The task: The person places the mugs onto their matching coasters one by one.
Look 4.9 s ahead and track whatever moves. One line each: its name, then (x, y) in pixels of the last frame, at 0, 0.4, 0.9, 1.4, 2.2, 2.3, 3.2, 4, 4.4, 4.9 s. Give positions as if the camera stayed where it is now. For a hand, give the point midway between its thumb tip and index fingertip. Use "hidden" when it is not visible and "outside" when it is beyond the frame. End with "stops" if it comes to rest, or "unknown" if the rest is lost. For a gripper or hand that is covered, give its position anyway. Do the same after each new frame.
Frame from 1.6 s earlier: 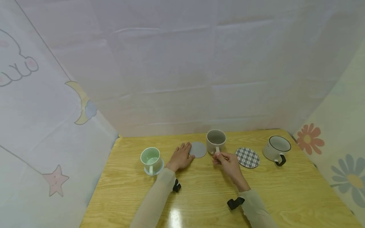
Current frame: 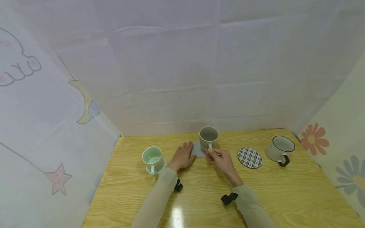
gray-beige mug: (209, 138) (206, 138) (205, 138) (202, 138) (202, 139) stops
right hand: (212, 152) (209, 152) (207, 151) (205, 152) (204, 152) stops

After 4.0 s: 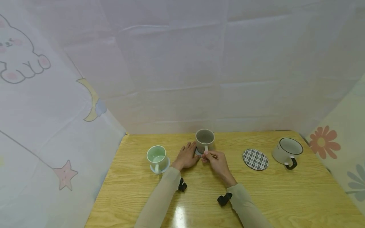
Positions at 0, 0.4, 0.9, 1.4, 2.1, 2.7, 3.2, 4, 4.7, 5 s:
right hand: (207, 155) (207, 155) (207, 154) (207, 155) (207, 155) (210, 155) (212, 156) (220, 159) (237, 158) (245, 156)

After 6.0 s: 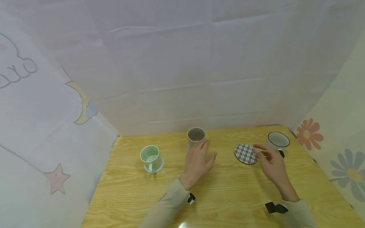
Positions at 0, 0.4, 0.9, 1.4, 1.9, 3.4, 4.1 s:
left hand: (217, 148) (224, 149) (229, 152) (232, 154) (235, 154) (245, 156) (245, 157)
right hand: (259, 149) (268, 148) (281, 148) (288, 150) (291, 152) (291, 156) (288, 156)

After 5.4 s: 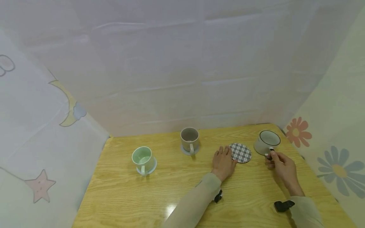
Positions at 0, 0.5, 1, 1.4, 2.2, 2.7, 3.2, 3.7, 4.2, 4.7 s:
white mug with black rim and handle: (267, 143) (267, 143) (268, 144) (268, 143) (268, 143) (266, 141) (263, 142) (262, 143) (258, 142) (256, 143)
right hand: (275, 155) (274, 154) (274, 155) (275, 155) (275, 154) (273, 154) (271, 155) (270, 156) (267, 156) (265, 157)

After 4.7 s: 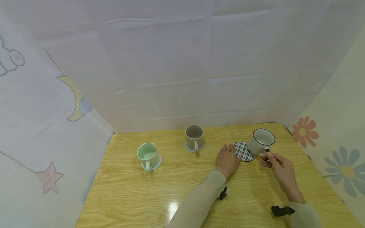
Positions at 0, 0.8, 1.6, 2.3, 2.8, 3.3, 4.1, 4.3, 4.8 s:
white mug with black rim and handle: (261, 142) (257, 142) (254, 142) (251, 143) (250, 144) stops
right hand: (270, 156) (265, 155) (264, 156) (261, 156) (259, 157) stops

